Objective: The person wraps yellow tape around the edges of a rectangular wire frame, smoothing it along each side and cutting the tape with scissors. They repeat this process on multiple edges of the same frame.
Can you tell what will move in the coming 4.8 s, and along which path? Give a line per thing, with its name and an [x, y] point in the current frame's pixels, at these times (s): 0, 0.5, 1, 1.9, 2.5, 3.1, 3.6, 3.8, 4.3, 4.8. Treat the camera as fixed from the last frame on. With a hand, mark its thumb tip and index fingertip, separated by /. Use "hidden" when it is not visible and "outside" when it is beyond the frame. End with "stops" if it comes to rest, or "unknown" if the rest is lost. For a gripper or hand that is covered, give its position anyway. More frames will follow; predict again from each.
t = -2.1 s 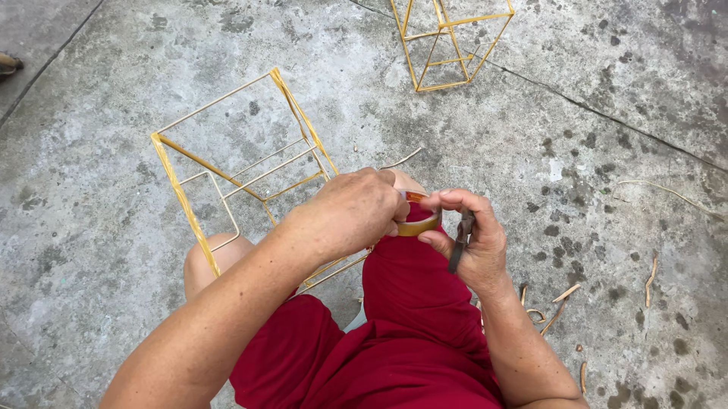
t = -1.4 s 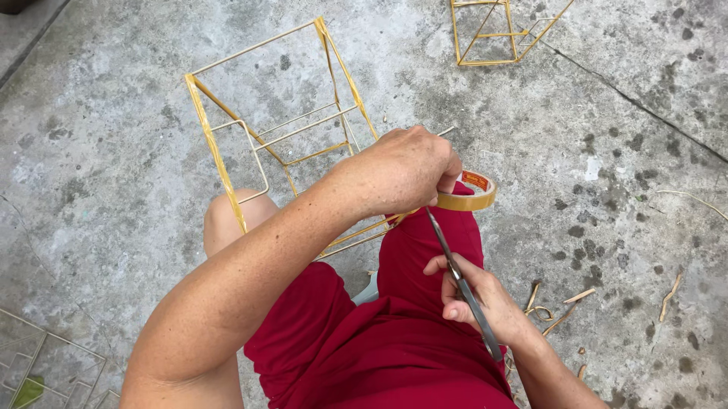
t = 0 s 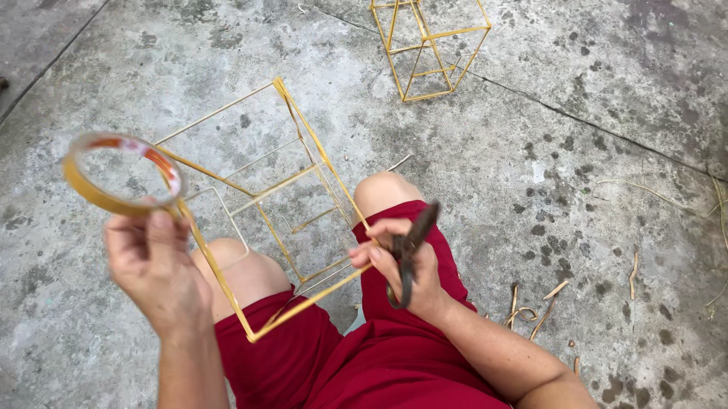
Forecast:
yellow tape roll: [123, 174] [217, 270] [257, 249] [308, 241] [294, 223] [295, 235] [414, 175] [399, 178] [374, 196] [380, 218]
dark metal scissors: [409, 252] [435, 314] [442, 289] [395, 180] [350, 161] [334, 164] [468, 137] [456, 145] [423, 201] [432, 233]
rectangular wire frame with yellow tape: [271, 210] [289, 232] [277, 222] [254, 226] [254, 226] [254, 226] [263, 232] [261, 232] [274, 222] [281, 230]
left hand: [161, 208]/[153, 207] [251, 291]/[236, 290] [272, 292]/[254, 287] [247, 249]/[232, 239] [242, 226]/[224, 221] [260, 244]/[259, 232] [258, 244]/[260, 240] [256, 243]/[258, 239] [275, 243]/[262, 232] [261, 251]/[261, 229]
right hand: [375, 251]/[372, 233] [402, 301]/[404, 291] [412, 286]/[413, 264] [352, 225]/[342, 191] [315, 206]/[310, 180] [322, 219]/[302, 190] [433, 174]/[427, 139] [423, 176]/[419, 144] [390, 217]/[393, 190] [381, 249]/[391, 213]

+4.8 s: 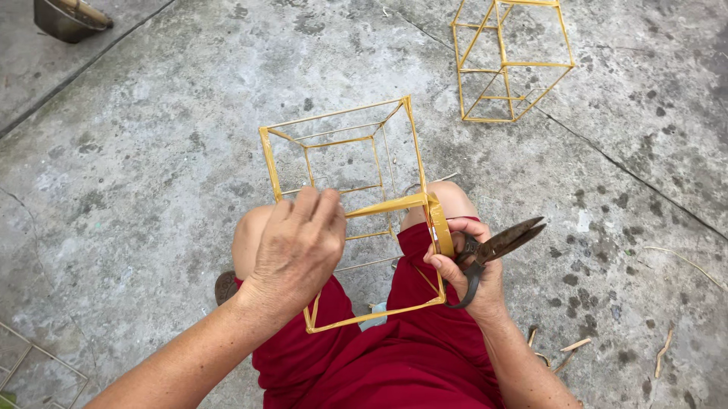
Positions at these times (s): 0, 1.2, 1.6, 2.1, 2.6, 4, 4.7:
yellow tape roll: [439, 227] [441, 227] [447, 212] [442, 206] [428, 200] [445, 121] [135, 182]
dark metal scissors: [489, 254] [497, 242] [503, 217] [513, 199] [500, 190] [445, 243] [413, 208]
rectangular wire frame with yellow tape: [353, 214] [332, 233] [339, 234] [337, 236] stops
left hand: [324, 229]/[329, 208] [390, 241]/[387, 207] [388, 224]/[387, 219] [407, 204]/[396, 177] [395, 199]/[402, 205] [422, 151]/[424, 142] [166, 200]/[149, 198]
right hand: [433, 258]/[451, 225] [452, 246]/[459, 220] [460, 223]/[467, 195] [465, 209]/[477, 177] [457, 208]/[483, 165] [422, 250]/[423, 244] [394, 211]/[399, 200]

